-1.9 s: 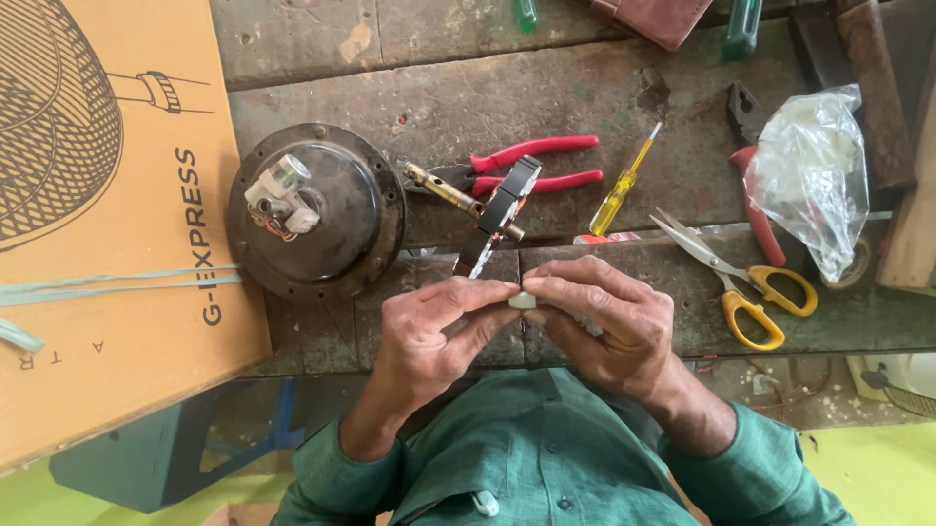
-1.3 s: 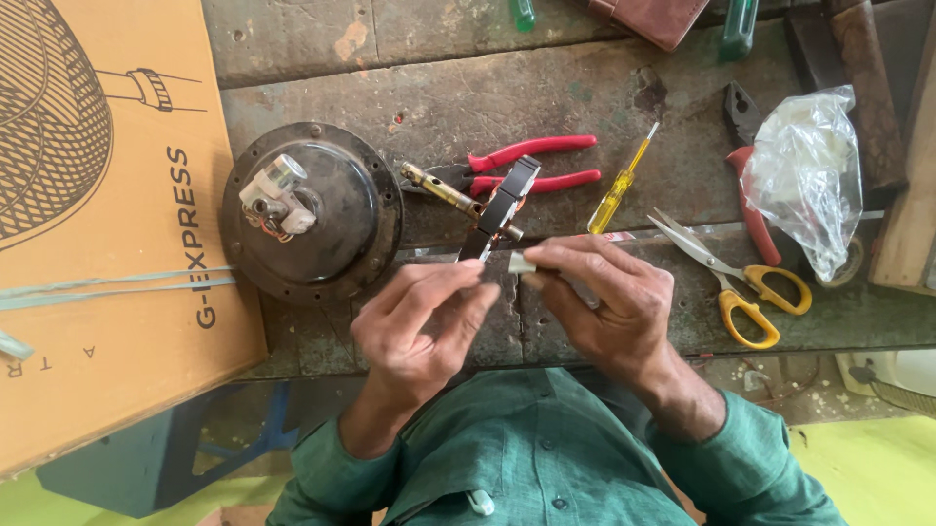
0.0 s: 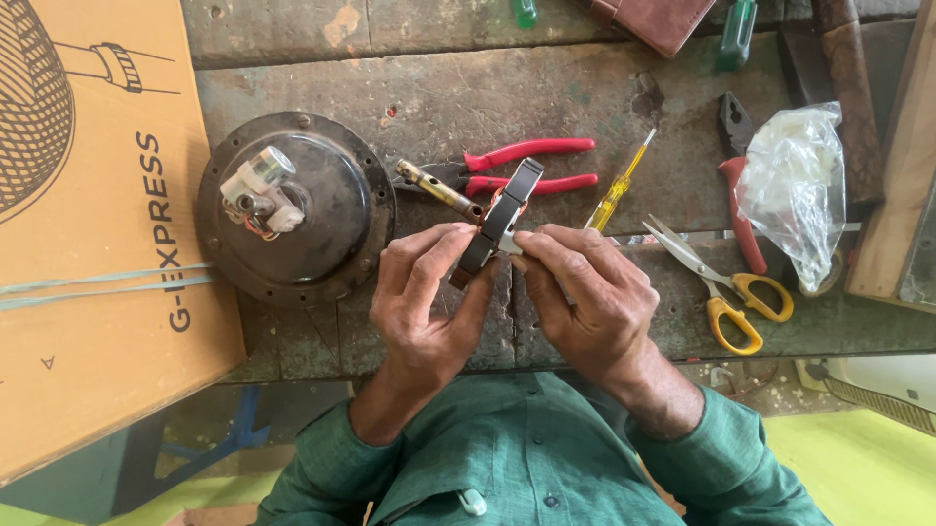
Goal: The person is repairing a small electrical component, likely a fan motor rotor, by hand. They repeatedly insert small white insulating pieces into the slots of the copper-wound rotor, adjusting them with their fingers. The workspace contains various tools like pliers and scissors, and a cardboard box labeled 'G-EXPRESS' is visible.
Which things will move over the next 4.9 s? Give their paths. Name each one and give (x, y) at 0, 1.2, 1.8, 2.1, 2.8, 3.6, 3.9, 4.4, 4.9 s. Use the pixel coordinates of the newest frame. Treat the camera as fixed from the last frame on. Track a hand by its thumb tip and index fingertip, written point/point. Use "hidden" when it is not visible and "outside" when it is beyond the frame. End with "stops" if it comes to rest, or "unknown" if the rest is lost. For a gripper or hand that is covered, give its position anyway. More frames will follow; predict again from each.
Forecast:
right hand: (517, 257)/(526, 236) (515, 256)/(518, 236) (518, 257)/(509, 236) (519, 256)/(513, 235) (513, 251)/(508, 236) (510, 254)/(507, 243) (511, 254)/(504, 245) (512, 250)/(505, 241) (515, 251)/(509, 239)

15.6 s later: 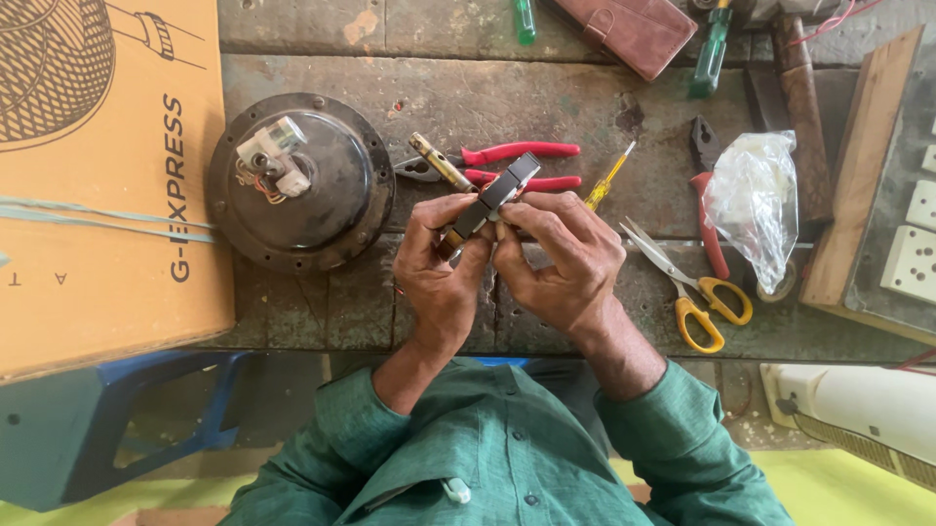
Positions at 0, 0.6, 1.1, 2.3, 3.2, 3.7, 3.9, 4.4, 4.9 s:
small white insulating piece: (494, 216) (500, 213) (497, 222) (499, 238) (506, 255) (498, 250) (500, 242) (505, 223) (500, 221)
right hand: (508, 227)/(509, 208) (517, 218)/(517, 201) (508, 240)/(504, 210) (506, 253)/(505, 225) (508, 265)/(511, 241) (506, 262)/(509, 236) (504, 253)/(511, 235) (507, 229)/(521, 211) (510, 235)/(517, 215)

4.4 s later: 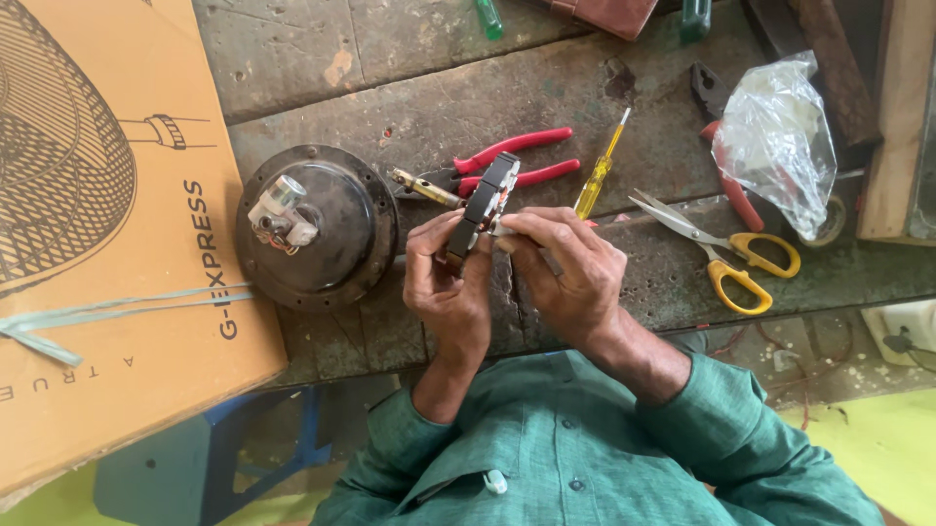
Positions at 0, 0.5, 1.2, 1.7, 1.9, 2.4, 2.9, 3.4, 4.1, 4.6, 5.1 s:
right hand: (505, 236)/(512, 217) (514, 239)/(515, 217) (523, 231)/(519, 213) (526, 231)/(520, 214) (523, 229)/(517, 215) (522, 227)/(516, 213) (515, 243)/(509, 209) (514, 248)/(507, 215) (504, 236)/(502, 207) stops

